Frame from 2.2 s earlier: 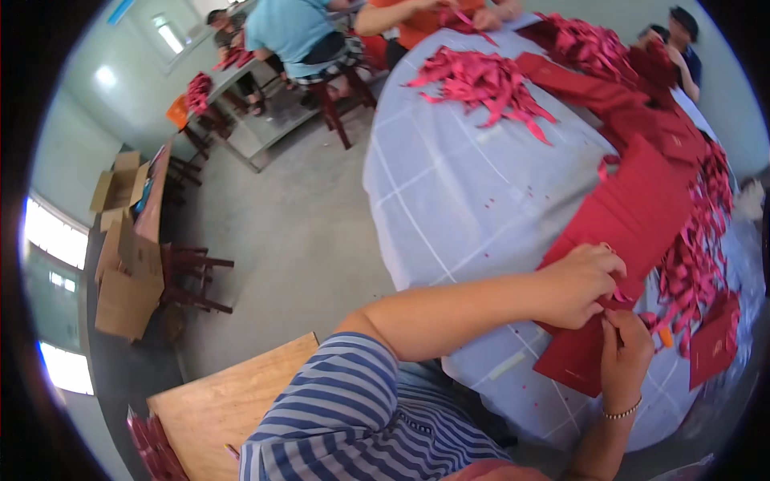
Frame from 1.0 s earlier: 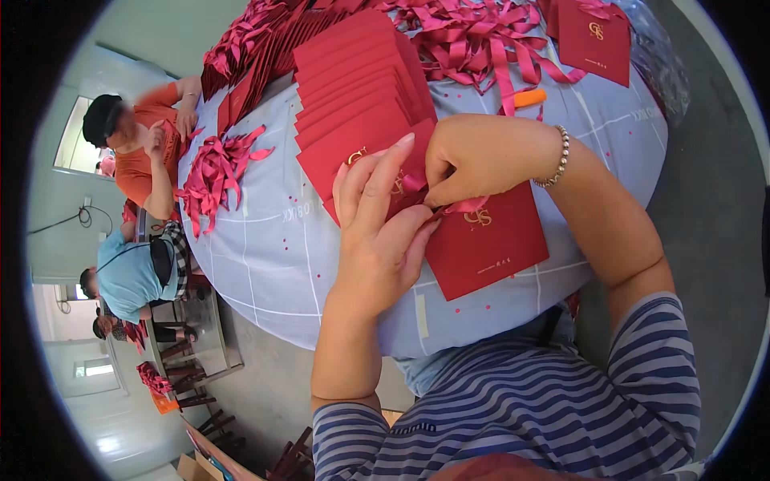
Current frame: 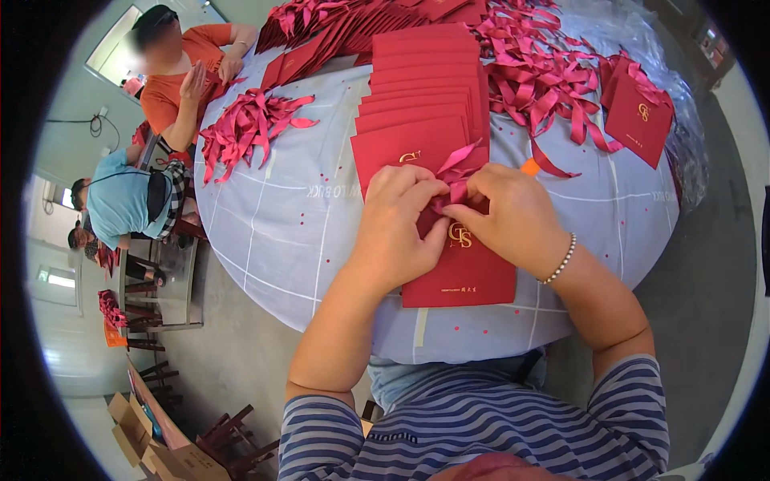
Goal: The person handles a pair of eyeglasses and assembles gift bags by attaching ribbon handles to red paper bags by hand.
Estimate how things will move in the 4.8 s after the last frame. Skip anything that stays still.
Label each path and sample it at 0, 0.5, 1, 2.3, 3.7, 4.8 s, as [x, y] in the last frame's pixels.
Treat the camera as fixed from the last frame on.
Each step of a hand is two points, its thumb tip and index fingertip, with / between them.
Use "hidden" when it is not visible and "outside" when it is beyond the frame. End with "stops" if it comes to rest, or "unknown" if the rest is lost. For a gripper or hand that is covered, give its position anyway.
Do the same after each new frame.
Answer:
red paper gift bag with gold logo: [460, 255] [463, 257] [478, 255] [455, 274] [451, 249] [459, 256]
pink satin ribbon: [455, 186] [481, 190] [509, 173] [455, 200] [446, 217] [458, 229]
left hand: [436, 218]/[440, 195] [448, 225]/[443, 196] [450, 224]/[446, 208] [453, 230]/[445, 226] [437, 194]/[439, 180] [446, 204]/[446, 197]
right hand: [448, 212]/[477, 204] [484, 187]/[494, 172] [577, 115]/[557, 96] [480, 227]/[486, 220] [482, 179]/[460, 157] [475, 210]/[470, 195]

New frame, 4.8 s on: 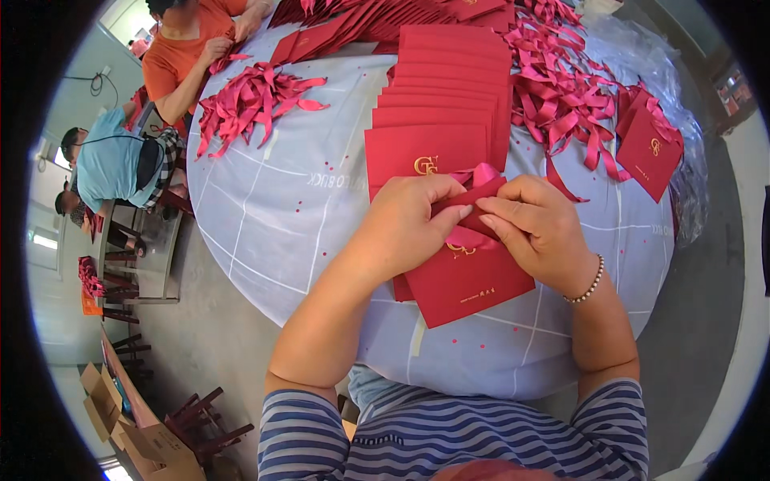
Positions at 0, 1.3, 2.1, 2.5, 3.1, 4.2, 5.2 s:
red paper gift bag with gold logo: [467, 267] [475, 274] [488, 290] [488, 281] [470, 284] [511, 316] [516, 228]
pink satin ribbon: [470, 239] [493, 225] [508, 261] [483, 231] [465, 233] [492, 305] [503, 199]
left hand: [460, 211]/[460, 204] [465, 224]/[458, 216] [474, 254]/[478, 247] [463, 223]/[460, 223] [457, 211]/[458, 219] [488, 297]/[488, 286] [413, 164]/[403, 128]
right hand: [490, 222]/[488, 207] [493, 230]/[497, 218] [492, 234]/[500, 229] [513, 147]/[499, 142] [480, 253]/[497, 246] [480, 226]/[491, 237] [544, 212]/[537, 194]

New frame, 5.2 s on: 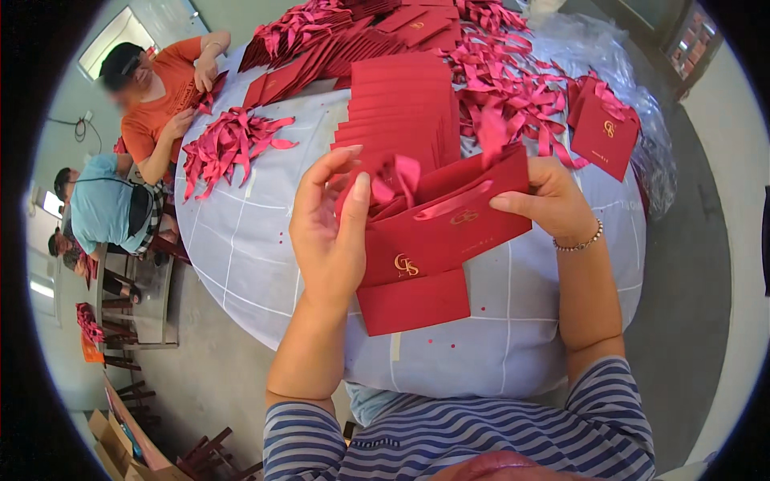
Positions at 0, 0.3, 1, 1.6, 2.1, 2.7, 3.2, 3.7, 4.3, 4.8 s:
red paper gift bag with gold logo: [448, 219] [445, 208] [619, 123] [614, 153] stops
pink satin ribbon: [454, 202] [446, 213] [631, 84] [631, 130] [631, 130] hidden hidden hidden hidden hidden
left hand: [363, 182]/[352, 154] [357, 183]/[395, 185] [415, 211]/[420, 200] [285, 468]/[229, 467] unknown
right hand: [493, 207]/[483, 192] [493, 201]/[483, 175] [646, 118]/[646, 110] [586, 201]/[598, 183] [579, 197]/[584, 184] [579, 188]/[582, 178] [580, 174]/[582, 166] [578, 171]/[580, 164] [580, 187]/[585, 176] [586, 202]/[589, 188]

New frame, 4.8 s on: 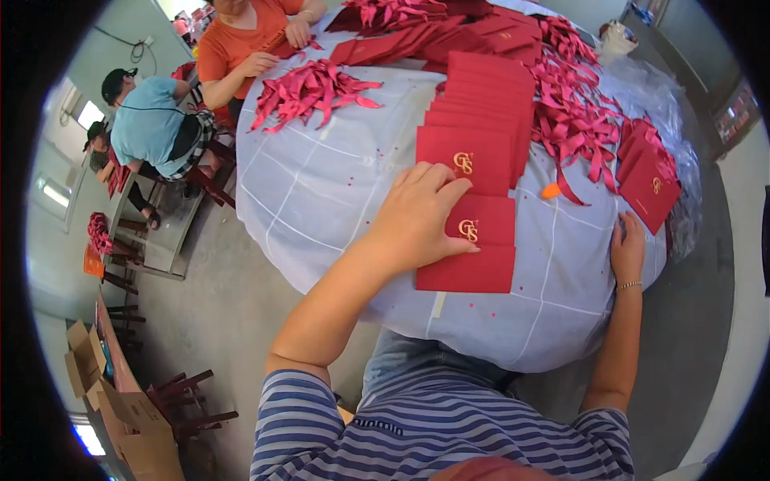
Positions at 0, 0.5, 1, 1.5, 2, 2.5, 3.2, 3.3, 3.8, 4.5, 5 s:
red paper gift bag with gold logo: [467, 243] [465, 240] [462, 241] [481, 239] stops
pink satin ribbon: [565, 189] [565, 189] [565, 189] [565, 189] [565, 186] [543, 171] [506, 175] [498, 186] [518, 173] [521, 176] [530, 184]
left hand: [468, 244]/[468, 188] [459, 239]/[452, 194] [453, 233]/[444, 193] [455, 218]/[455, 190] [463, 207]/[454, 186] [464, 210]/[456, 188] [458, 216]/[457, 188] [458, 218]/[457, 189] [456, 216]/[457, 187] [458, 213]/[458, 192] [459, 210]/[458, 193]
right hand: [618, 226]/[623, 216] [617, 223]/[621, 212] [587, 207]/[584, 191] [484, 215]/[484, 199] [578, 201]/[583, 194] [496, 213]/[495, 215] [502, 180]/[510, 182] [493, 195]/[499, 195] [477, 203]/[476, 195] [479, 210]/[477, 202] [474, 217]/[476, 204]

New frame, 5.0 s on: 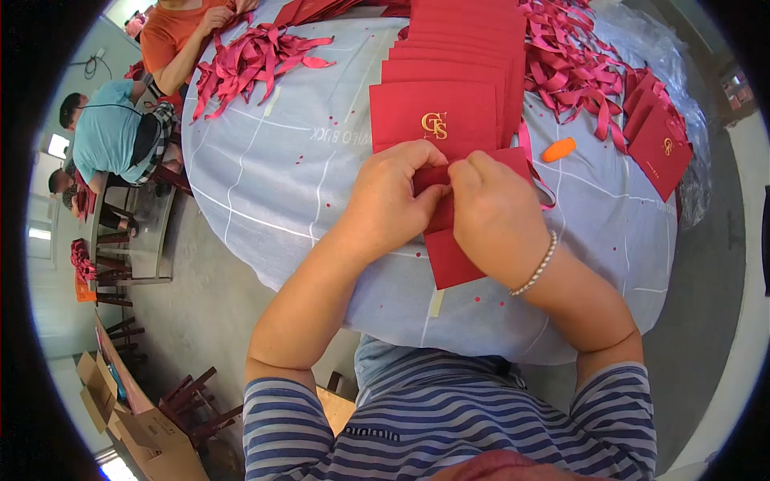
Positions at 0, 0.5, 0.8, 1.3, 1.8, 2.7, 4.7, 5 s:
red paper gift bag with gold logo: [469, 219] [474, 234] [474, 219] [472, 234] [480, 232] [492, 263] [464, 235] [462, 233]
pink satin ribbon: [529, 156] [526, 161] [517, 143] [512, 152] [510, 176] [504, 220] [509, 151] [522, 150]
left hand: [437, 191]/[435, 171] [453, 195]/[450, 177] [449, 178]/[442, 160] [450, 182]/[448, 167] [451, 179]/[448, 166] [491, 230]/[495, 211] [472, 163]/[469, 159] [464, 155]/[465, 150]
right hand: [457, 200]/[459, 185] [471, 198]/[468, 189] [469, 174]/[471, 169] [468, 178]/[470, 176] [473, 186]/[477, 181] [500, 188]/[505, 198] [542, 149]/[532, 138] [566, 124]/[555, 98]

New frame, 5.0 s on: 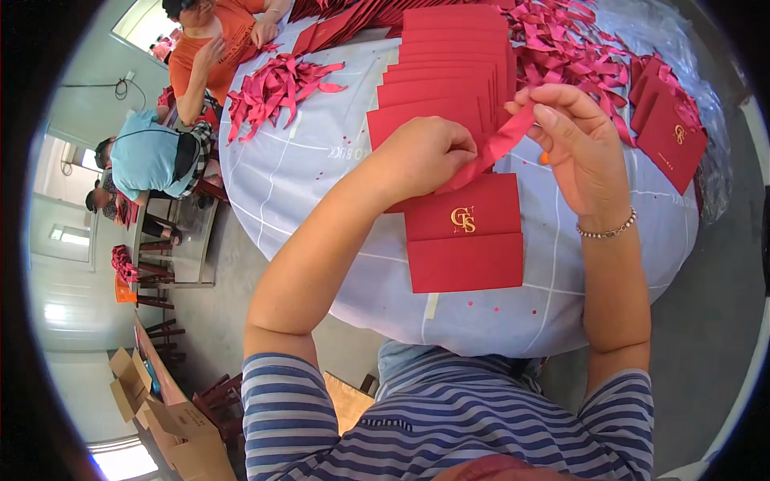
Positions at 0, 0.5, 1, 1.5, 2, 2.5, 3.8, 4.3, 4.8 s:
red paper gift bag with gold logo: [463, 231] [468, 242] [476, 251] [466, 201] [461, 210] [462, 212] [476, 215] stops
pink satin ribbon: [496, 147] [501, 199] [517, 208] [471, 177] [456, 194] [453, 196] [519, 153] [517, 154] [507, 162]
left hand: [461, 157]/[463, 152] [470, 193]/[468, 175] [466, 202]/[476, 191] [440, 155]/[441, 152] [448, 166]/[445, 158] [449, 172]/[445, 160] [483, 168]/[474, 154] [485, 164]/[474, 156] [479, 167]/[473, 158]
right hand: [540, 116]/[527, 92] [513, 135]/[504, 122] [521, 132]/[514, 103] [495, 136]/[479, 116] [484, 156]/[473, 140] [484, 163]/[481, 156] [502, 149]/[505, 147] [502, 152]/[504, 147] [498, 157]/[496, 153]

